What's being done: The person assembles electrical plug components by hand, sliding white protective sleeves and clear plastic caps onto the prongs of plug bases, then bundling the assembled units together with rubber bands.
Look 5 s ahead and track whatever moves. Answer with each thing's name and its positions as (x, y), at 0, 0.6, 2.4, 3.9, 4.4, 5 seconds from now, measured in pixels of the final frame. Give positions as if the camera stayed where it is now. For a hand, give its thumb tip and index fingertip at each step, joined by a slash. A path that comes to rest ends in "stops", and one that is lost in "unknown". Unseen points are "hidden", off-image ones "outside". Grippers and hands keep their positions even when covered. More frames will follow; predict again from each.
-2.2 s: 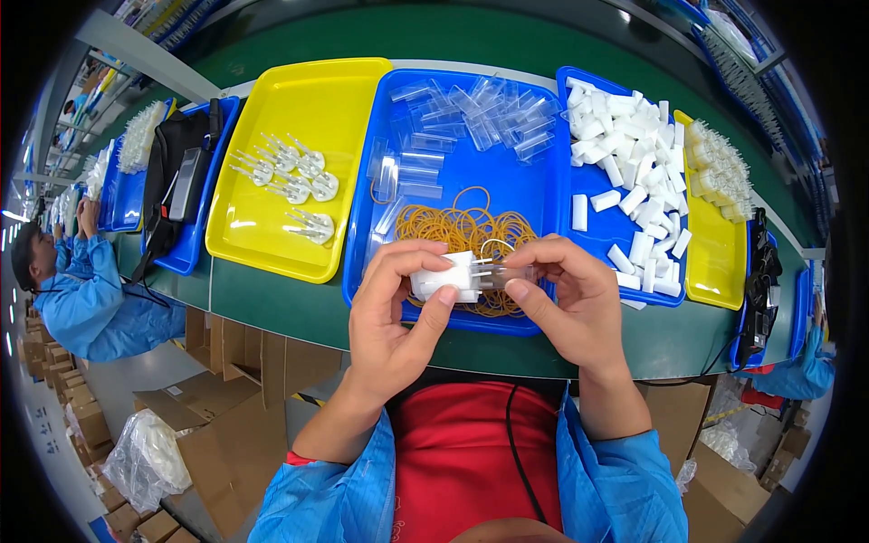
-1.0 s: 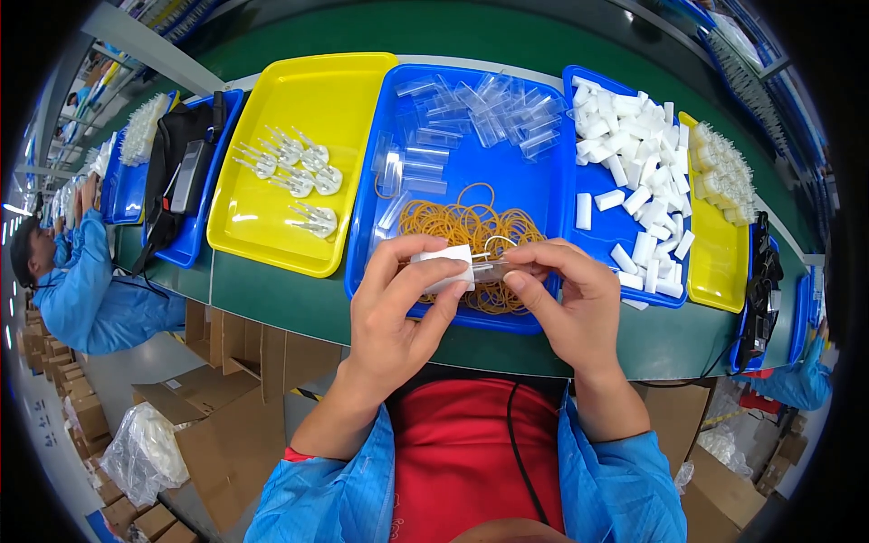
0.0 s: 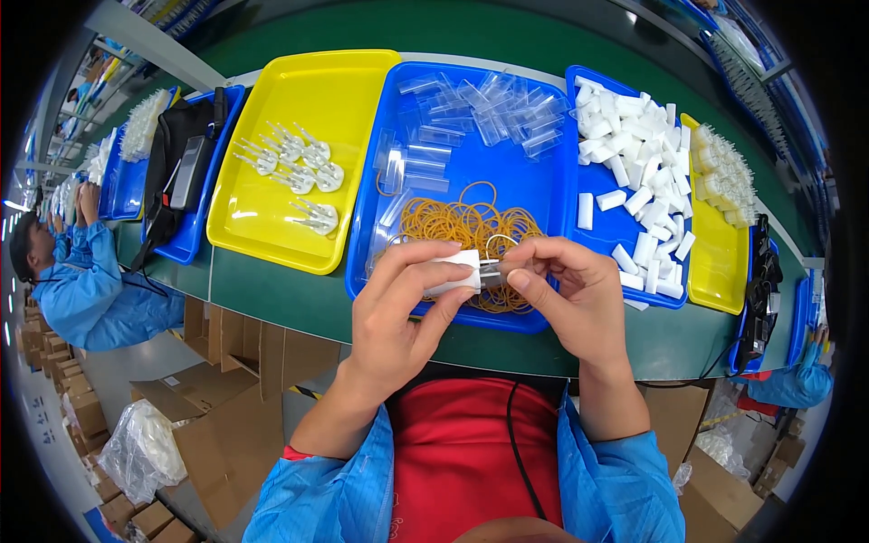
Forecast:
white plug assembly with metal prongs: (452, 271) (465, 262) (485, 263) (404, 240) (422, 244) (440, 258)
clear plastic cap: (500, 274) (503, 229) (496, 262) hidden hidden hidden
clear plastic cap: (425, 167) (425, 167) (425, 167) hidden (501, 201) (514, 255)
left hand: (464, 291)/(461, 270) (465, 285)/(454, 252) (469, 296)/(451, 242) (398, 264)/(389, 228) (414, 263)/(414, 233) (426, 268)/(433, 241)
right hand: (509, 282)/(509, 258) (468, 304)/(524, 206) (479, 293)/(506, 227) (463, 199)/(458, 174) (511, 233)/(503, 201) (516, 266)/(502, 240)

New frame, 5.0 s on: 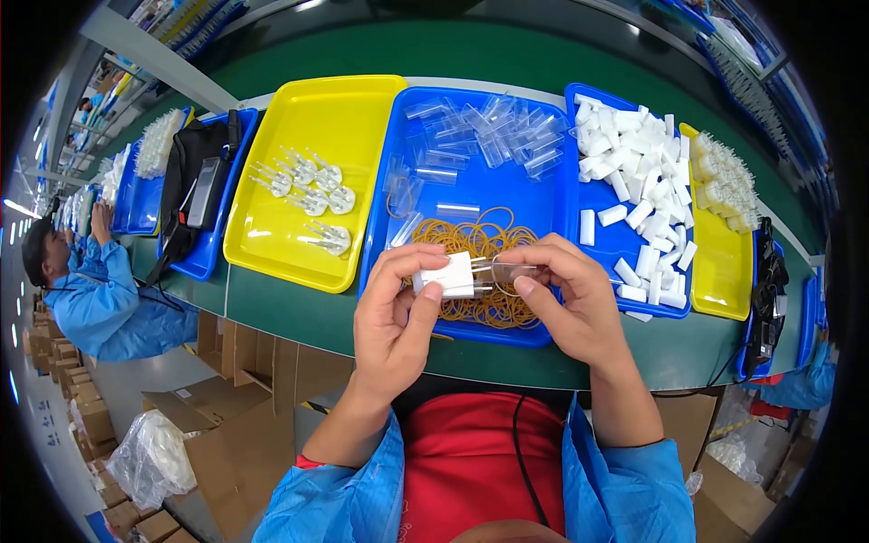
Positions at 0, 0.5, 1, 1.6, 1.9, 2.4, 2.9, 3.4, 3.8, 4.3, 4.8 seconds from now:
white plug assembly with metal prongs: (447, 277) (447, 278) (446, 277) (448, 281) (450, 281) (452, 277) (466, 280) (470, 278) (476, 270) (471, 265) (434, 245)
clear plastic cap: (515, 273) (510, 278) (502, 279) (503, 284) (504, 277) (492, 250) (479, 270) (480, 279) (487, 272) hidden hidden
left hand: (434, 287)/(439, 260) (444, 287)/(447, 261) (456, 294)/(453, 266) (458, 295)/(458, 274) (460, 295)/(459, 272) (469, 288)/(446, 270) (476, 291)/(453, 284) (457, 289)/(443, 275) (448, 281)/(450, 243) (458, 284)/(449, 248) (427, 265)/(408, 230)
right hand: (519, 282)/(505, 259) (512, 289)/(499, 267) (509, 294)/(498, 266) (510, 291)/(497, 268) (509, 286)/(504, 266) (474, 313)/(526, 220) (460, 309)/(492, 225) (468, 308)/(496, 228) (478, 298)/(495, 228) (479, 296)/(480, 236) (468, 230)/(464, 184)

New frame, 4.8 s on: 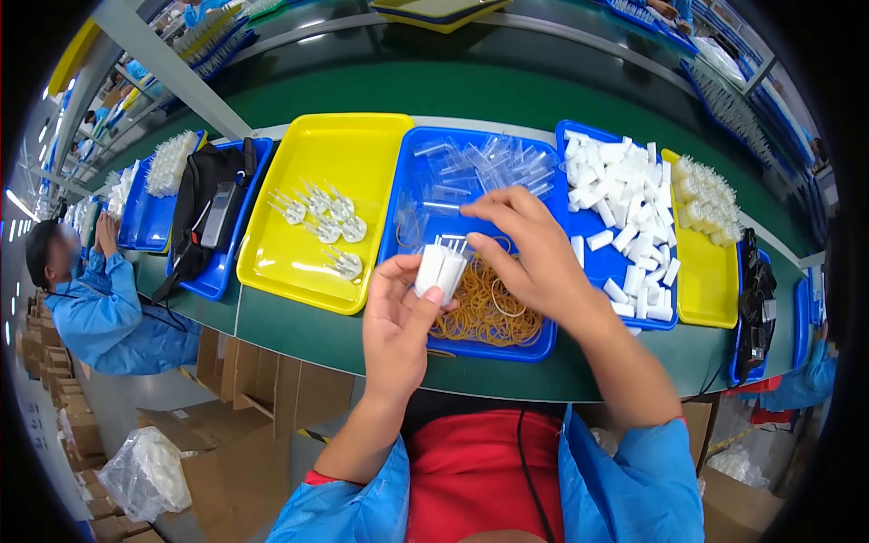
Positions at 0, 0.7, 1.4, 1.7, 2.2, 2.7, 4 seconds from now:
white plug assembly with metal prongs: (440, 271) (425, 277) (452, 284) (453, 284) (455, 285) (454, 289) (457, 295)
clear plastic cap: (443, 208) (494, 251) (516, 264) (504, 277) (501, 282) (503, 286) (502, 292)
left hand: (434, 289)/(416, 258) (428, 296)/(416, 261) (453, 302)/(445, 265) (455, 304)/(454, 274) (457, 303)/(458, 276) (461, 305)/(460, 280) (462, 308)/(464, 289)
right hand: (470, 258)/(467, 217) (504, 268)/(498, 234) (528, 272)/(527, 244) (523, 277)/(519, 255) (518, 285)/(514, 263) (516, 295)/(516, 268) (514, 302)/(512, 274)

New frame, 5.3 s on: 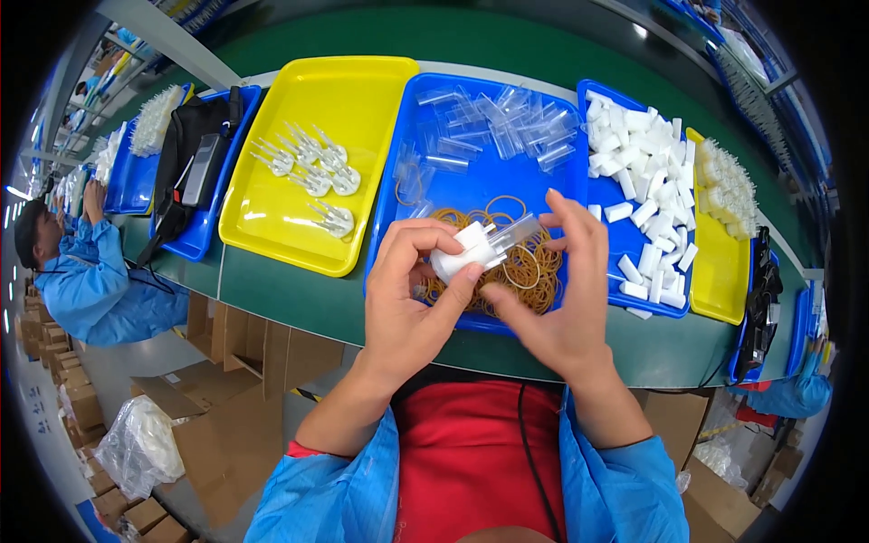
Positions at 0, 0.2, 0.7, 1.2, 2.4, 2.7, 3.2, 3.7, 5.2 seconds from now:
white plug assembly with metal prongs: (463, 252) (482, 257) (488, 258) (491, 253) (427, 234) (441, 241) (452, 254) stops
clear plastic cap: (513, 232) (515, 222) (512, 233) (506, 252) hidden hidden hidden hidden hidden
clear plastic cap: (447, 162) (447, 162) (447, 162) (447, 162) (456, 184) (507, 217) (509, 244) (514, 254) (511, 260)
left hand: (474, 274)/(461, 248) (493, 271)/(465, 248) (497, 276)/(467, 245) (473, 284)/(460, 242) (434, 257)/(408, 219) (447, 265)/(433, 224) (456, 276)/(455, 239) (464, 276)/(463, 244) (459, 274)/(457, 250)
right hand: (498, 283)/(550, 196) (481, 284)/(539, 194) (486, 281)/(526, 202) (489, 283)/(519, 219) (470, 193)/(471, 170) (519, 234)/(516, 202) (524, 259)/(516, 227) (522, 266)/(515, 237) (521, 276)/(521, 241)

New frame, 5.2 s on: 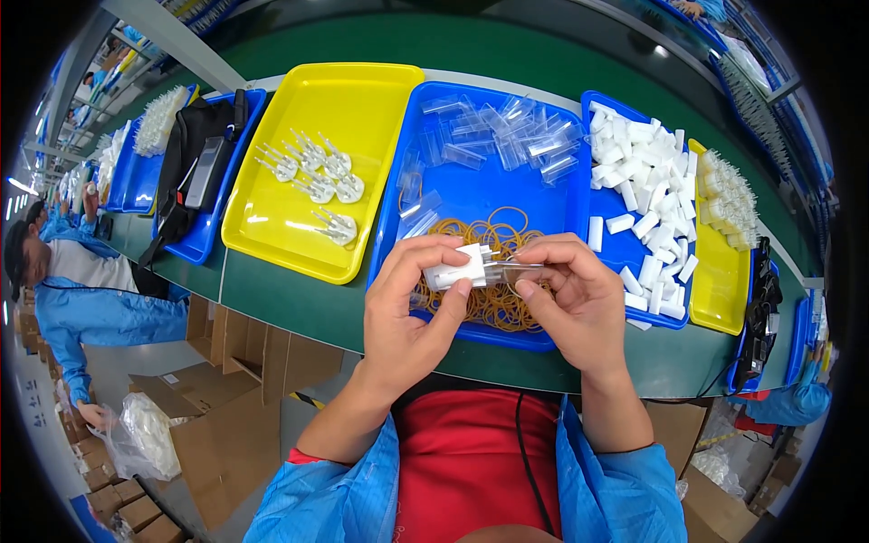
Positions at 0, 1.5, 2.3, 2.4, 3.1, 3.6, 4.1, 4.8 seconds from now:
white plug assembly with metal prongs: (456, 267) (460, 269) (460, 270) (459, 269) (468, 273) (482, 269) (470, 267) (420, 247)
clear plastic cap: (513, 271) (513, 268) (511, 272) (511, 272) (494, 244) (493, 269) (481, 266) hidden
left hand: (461, 284)/(459, 260) (468, 290)/(472, 265) (467, 292)/(467, 272) (468, 291)/(466, 268) (487, 287)/(455, 237) (459, 285)/(452, 232) (463, 286)/(447, 229) (422, 269)/(402, 220)
right hand: (523, 287)/(524, 252) (525, 277)/(523, 248) (522, 283)/(519, 258) (520, 283)/(516, 253) (474, 297)/(513, 211) (479, 298)/(497, 235) (476, 297)/(485, 235) (452, 215)/(443, 196)

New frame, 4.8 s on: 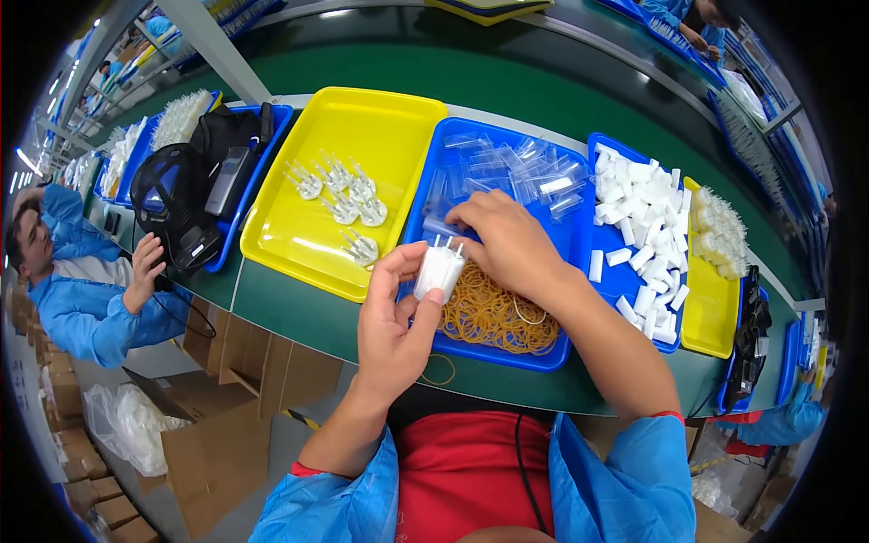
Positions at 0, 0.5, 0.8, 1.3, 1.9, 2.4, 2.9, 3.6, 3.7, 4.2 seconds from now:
white plug assembly with metal prongs: (439, 271) (449, 275) (463, 290) (468, 291) (471, 291) stops
clear plastic cap: (443, 227) (508, 258) (522, 271) (523, 283) (518, 289) (522, 292) (524, 298) stops
left hand: (439, 292)/(423, 246) (446, 294)/(438, 258) (457, 300)/(460, 267) (459, 299)/(468, 274) (477, 309)/(477, 281) (472, 312)/(482, 290) (480, 313)/(483, 288) (473, 315)/(480, 296) stops
right hand: (465, 244)/(457, 226) (524, 269)/(519, 250) (539, 276)/(536, 253) (536, 290)/(533, 267) (531, 297)/(527, 272) (533, 296)/(527, 270) (537, 305)/(531, 279) stops

